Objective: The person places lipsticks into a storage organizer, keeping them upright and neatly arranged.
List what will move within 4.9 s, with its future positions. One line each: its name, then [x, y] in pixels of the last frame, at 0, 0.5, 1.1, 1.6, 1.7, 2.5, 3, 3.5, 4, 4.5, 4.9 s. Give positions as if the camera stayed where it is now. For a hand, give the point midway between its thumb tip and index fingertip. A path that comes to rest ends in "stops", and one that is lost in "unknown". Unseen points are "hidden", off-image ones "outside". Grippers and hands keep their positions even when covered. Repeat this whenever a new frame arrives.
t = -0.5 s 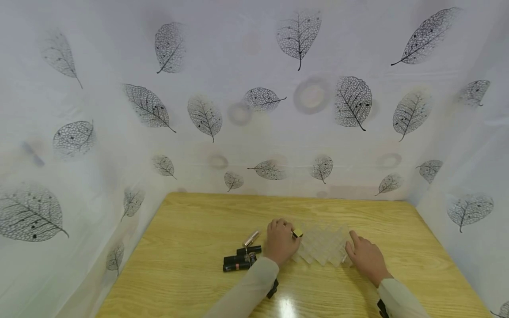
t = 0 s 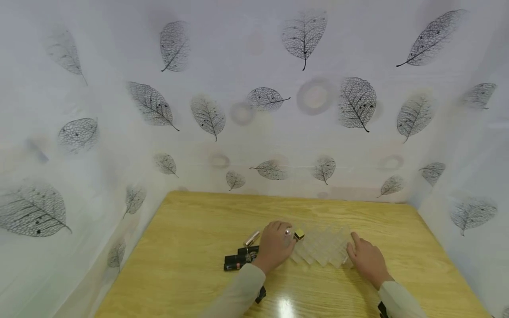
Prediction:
black lipstick with clear pink top: hidden [256, 270] [256, 270] [256, 270] [257, 270] [267, 251] [268, 239] [274, 236] [288, 238] [300, 248] [298, 251]
left hand: [293, 234] [262, 247] [256, 259] [258, 266] [258, 267] [269, 255] [270, 240] [276, 237] [291, 243] [302, 253] [301, 252]
right hand: [350, 240] [350, 241] [349, 240] [350, 240] [350, 240] [349, 240] [349, 240] [349, 241] [353, 237] [321, 235] [299, 247]

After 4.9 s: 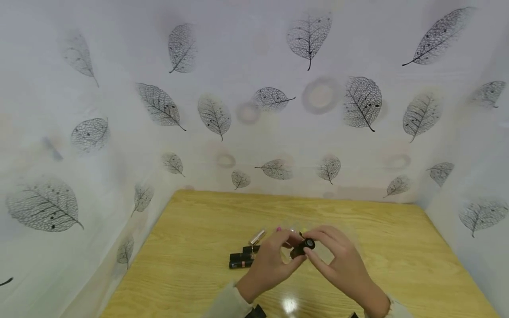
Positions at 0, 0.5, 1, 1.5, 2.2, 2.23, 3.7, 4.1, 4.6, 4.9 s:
black lipstick with clear pink top: [302, 248] [301, 248] [302, 244] [301, 242] [295, 240] [295, 240] [320, 229] [319, 230] [316, 234] [316, 236]
left hand: [306, 250] [304, 243] [306, 237] [305, 236] [298, 234] [299, 234] [324, 226] [323, 230] [321, 233] [320, 232]
right hand: [304, 245] [303, 253] [301, 254] [310, 246] [357, 244] stops

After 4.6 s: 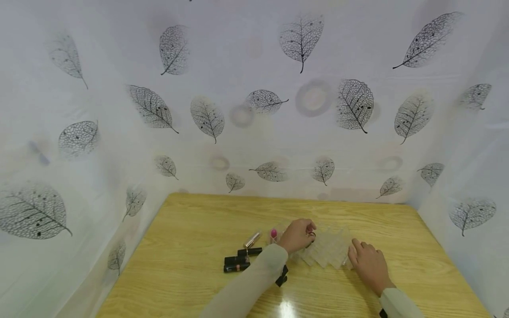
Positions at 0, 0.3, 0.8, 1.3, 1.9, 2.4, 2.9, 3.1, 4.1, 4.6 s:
plain black lipstick tube: [236, 268] [236, 268] [236, 268] [236, 268] [242, 265] [241, 273] [243, 275] [250, 270] [277, 230] [287, 229]
left hand: [316, 234] [314, 233] [277, 229] [247, 259] [241, 271] [239, 277] [245, 282] [253, 273] [281, 232] [291, 229]

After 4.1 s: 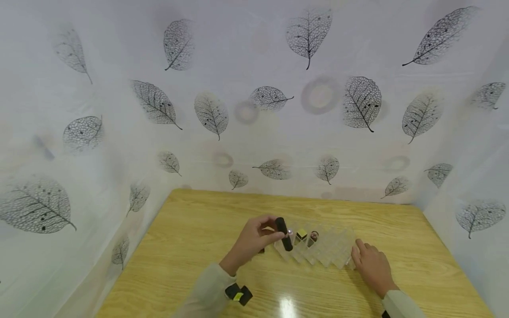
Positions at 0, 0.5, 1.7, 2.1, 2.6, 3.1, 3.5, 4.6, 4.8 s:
plain black lipstick tube: [284, 234] [292, 233] [304, 229] [301, 228] [301, 230] [299, 232] [302, 235] [337, 225] [335, 226]
left hand: [284, 231] [294, 228] [307, 224] [306, 222] [305, 222] [304, 223] [306, 226] [341, 218] [340, 222]
right hand: [355, 247] [355, 246] [310, 241] [298, 240] [297, 241] [342, 225] [355, 238] stops

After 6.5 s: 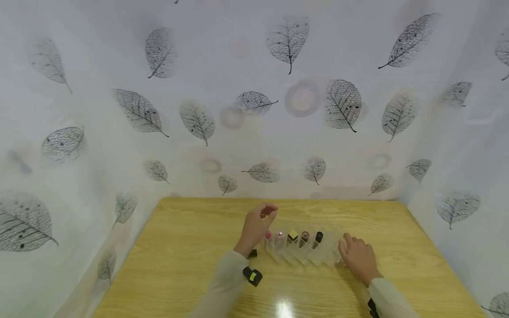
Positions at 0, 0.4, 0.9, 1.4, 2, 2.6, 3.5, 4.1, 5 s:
black lipstick with clear pink top and label: [229, 263] [229, 263] [229, 263] [233, 264] [233, 267] [249, 242] [275, 234] [280, 236] [287, 238]
left hand: [277, 212] [239, 231] [228, 261] [231, 268] [232, 270] [254, 245] [283, 236] [287, 238] [292, 242]
right hand: [342, 240] [342, 240] [343, 240] [342, 241] [342, 242] [343, 241] [316, 231] [286, 242] [291, 230]

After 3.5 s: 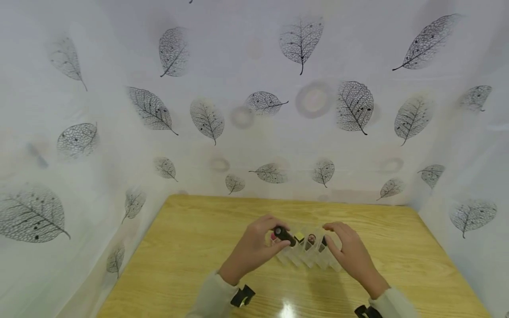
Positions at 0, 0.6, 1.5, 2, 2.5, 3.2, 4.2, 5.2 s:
black lipstick with clear pink top and label: [284, 236] [289, 238] [296, 240] [297, 236] [300, 240] [298, 236] [303, 239] [328, 231]
left hand: [291, 238] [295, 240] [300, 244] [301, 242] [303, 247] [303, 243] [306, 242] [331, 232]
right hand: [324, 233] [294, 243] [299, 233] [297, 231] [299, 230] [298, 226] [353, 232] [351, 244]

